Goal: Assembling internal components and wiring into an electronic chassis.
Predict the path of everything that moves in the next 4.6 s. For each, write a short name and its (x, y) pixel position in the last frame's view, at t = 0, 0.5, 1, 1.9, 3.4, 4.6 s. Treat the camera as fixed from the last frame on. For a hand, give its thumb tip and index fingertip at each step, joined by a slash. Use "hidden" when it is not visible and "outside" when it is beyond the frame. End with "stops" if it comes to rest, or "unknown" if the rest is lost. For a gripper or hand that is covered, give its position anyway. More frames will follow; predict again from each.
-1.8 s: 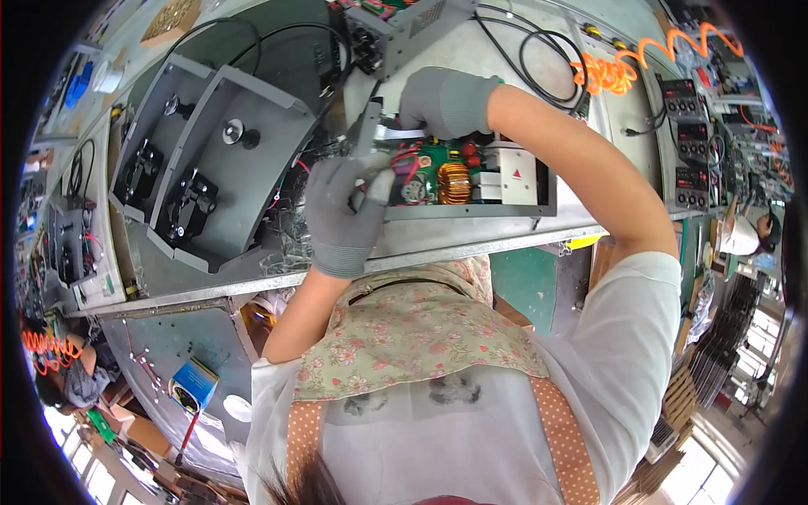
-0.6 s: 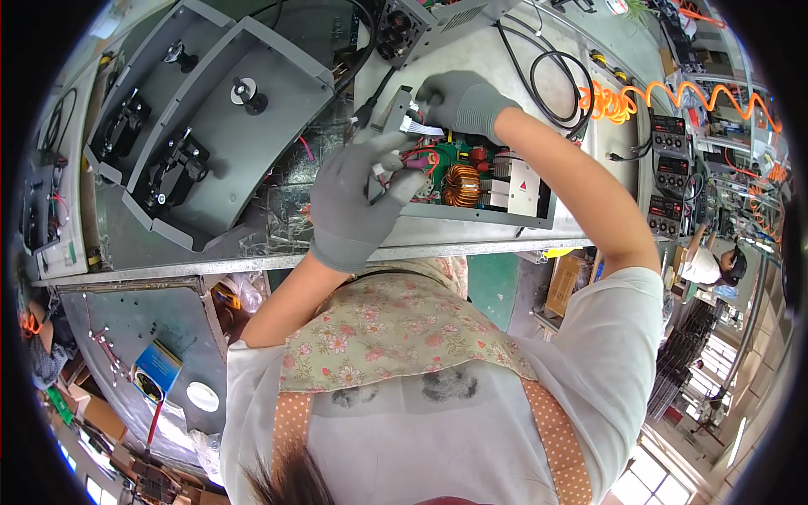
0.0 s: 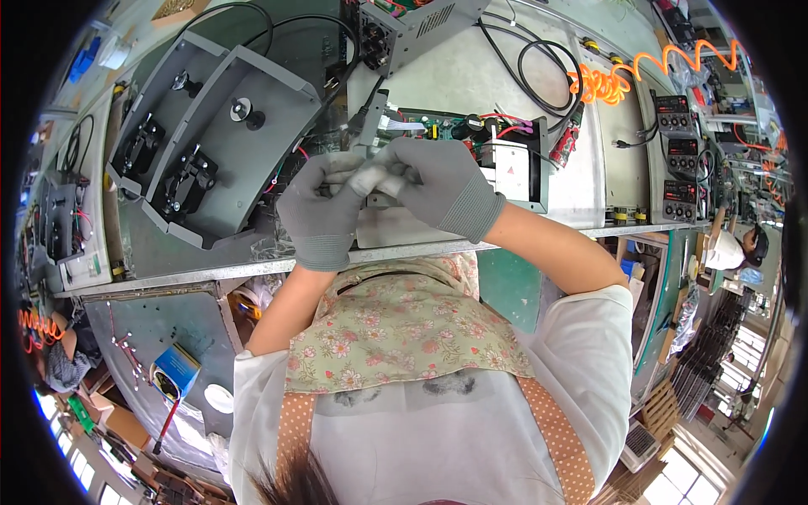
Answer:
left hand: (376, 171)/(354, 156) (370, 162)/(353, 120) (381, 169)/(361, 119) (368, 178)/(355, 125) (369, 180)/(358, 125) (379, 184)/(362, 135)
right hand: (375, 184)/(383, 167) (392, 148)/(397, 148) (380, 143)/(392, 142) (546, 150)/(545, 139) (413, 110)/(408, 109) (361, 67)/(382, 42)

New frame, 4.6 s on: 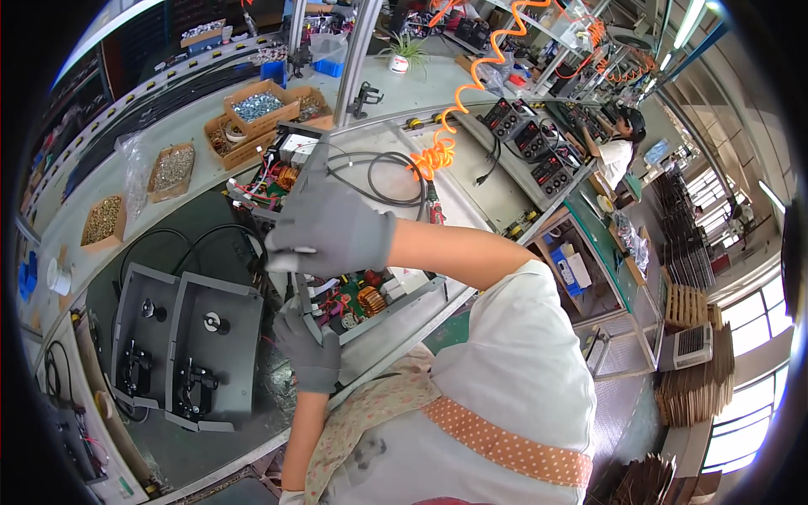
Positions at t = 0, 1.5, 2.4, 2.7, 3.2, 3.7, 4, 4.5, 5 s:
open gray chassis with circuit board: (360, 293) (362, 290) (377, 297) stops
open gray chassis with circuit board: (278, 183) (278, 183) (275, 187) (310, 191) (337, 221) stops
left hand: (326, 331)/(296, 305) (311, 318)/(287, 291) (302, 253)/(273, 228) (305, 232)/(297, 213) (307, 266)/(309, 250) (312, 269)/(312, 250) (314, 271)/(308, 251) (308, 272)/(289, 258) (311, 268)/(294, 253)
right hand: (279, 267)/(281, 247) (676, 404)/(638, 382) (313, 167)/(300, 153) (345, 199)/(345, 186) (348, 205)/(357, 196) (295, 207)/(293, 201) (294, 197)/(288, 191) (296, 197)/(291, 194) (312, 232)/(310, 226)

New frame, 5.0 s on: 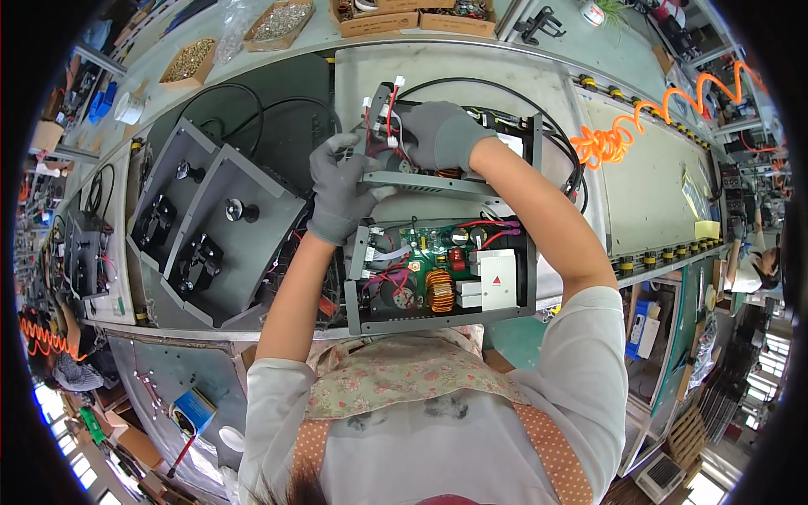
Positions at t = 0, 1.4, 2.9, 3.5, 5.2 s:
right hand: (412, 148)/(416, 139) (406, 187)/(406, 138) (409, 138)/(413, 140) (409, 140)/(405, 136) (416, 138)/(414, 135)

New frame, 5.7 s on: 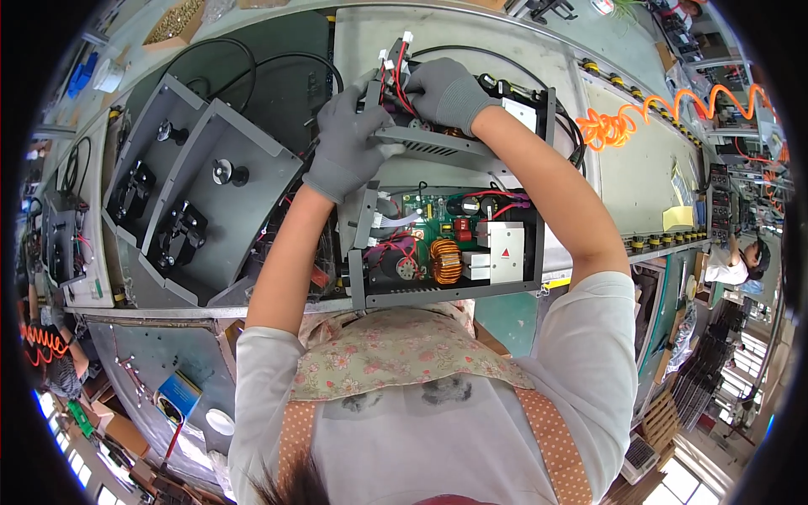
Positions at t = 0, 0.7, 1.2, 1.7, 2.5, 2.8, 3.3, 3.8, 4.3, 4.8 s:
left hand: (398, 149)/(384, 119) (391, 157)/(376, 132) (383, 76)/(362, 38) (417, 101)/(402, 79) (402, 86)/(397, 80) (401, 94)/(393, 86) (362, 79)/(360, 59) (368, 79)/(371, 60) (394, 94)/(373, 68) (394, 105)/(391, 86)
right hand: (413, 100)/(406, 94) (435, 82)/(409, 67) (419, 90)/(411, 77) (429, 64)/(414, 70) (414, 99)/(409, 79) (432, 94)/(429, 86) (405, 101)/(408, 95) (406, 101)/(407, 97) (407, 91)/(411, 85) (428, 63)/(420, 64)

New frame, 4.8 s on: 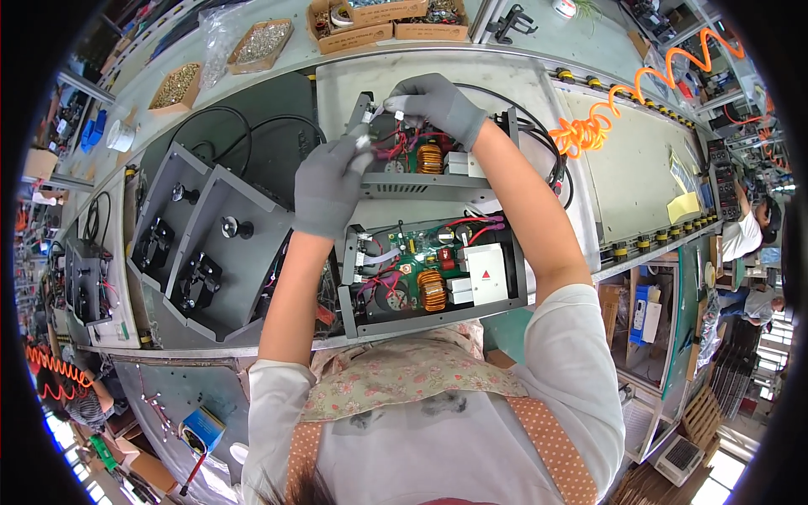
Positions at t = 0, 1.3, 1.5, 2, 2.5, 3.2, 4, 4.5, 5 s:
left hand: (366, 155)/(361, 138) (367, 149)/(373, 129) (368, 152)/(372, 131) (375, 148)/(372, 128) (366, 146)/(366, 125) (364, 150)/(361, 121) (359, 151)/(349, 117) (362, 157)/(350, 125) (361, 161)/(350, 125)
right hand: (393, 110)/(389, 111) (386, 146)/(389, 129) (389, 141)/(392, 122) (395, 120)/(410, 115) (387, 113)/(390, 107) (397, 120)/(386, 112) (394, 113)/(388, 106) (397, 114)/(393, 109) (392, 112)/(387, 106)

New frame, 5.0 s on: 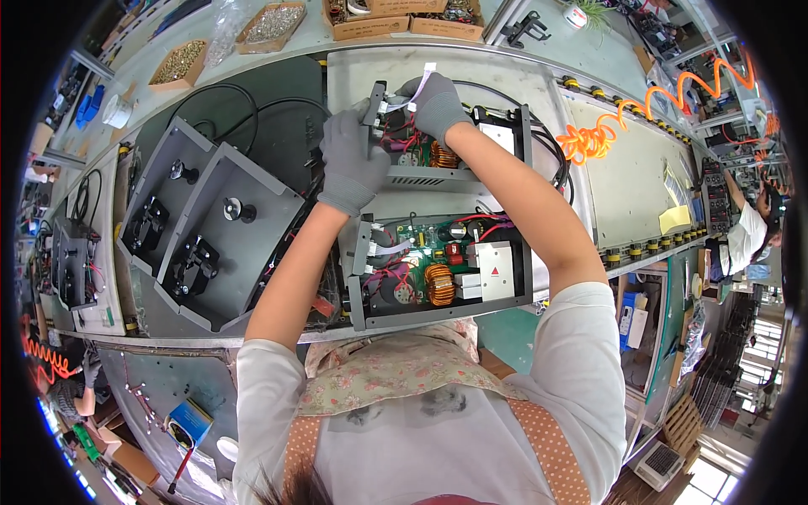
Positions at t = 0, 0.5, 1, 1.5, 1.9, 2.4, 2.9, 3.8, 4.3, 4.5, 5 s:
open gray chassis with circuit board: (444, 146) (444, 145) (445, 147) (443, 146) (443, 146) (444, 147) (442, 145) (426, 146) (420, 146) (423, 148) (449, 149)
left hand: (373, 149)/(364, 112) (368, 151)/(359, 110) (370, 151)/(362, 110) (365, 150)/(360, 108) (369, 149)/(360, 111) (373, 152)/(365, 109) (374, 150)/(359, 112) (353, 149)/(349, 105) (356, 148)/(352, 105) (355, 147)/(357, 104) (379, 158)/(366, 121)
right hand: (403, 104)/(398, 98) (399, 111)/(405, 112) (399, 109)/(408, 105) (407, 110)/(414, 106) (403, 105)/(407, 104) (399, 106)/(395, 98) (432, 106)/(410, 78) (413, 110)/(404, 100) (391, 113)/(379, 111) (392, 113)/(384, 111) (431, 119)/(408, 114)

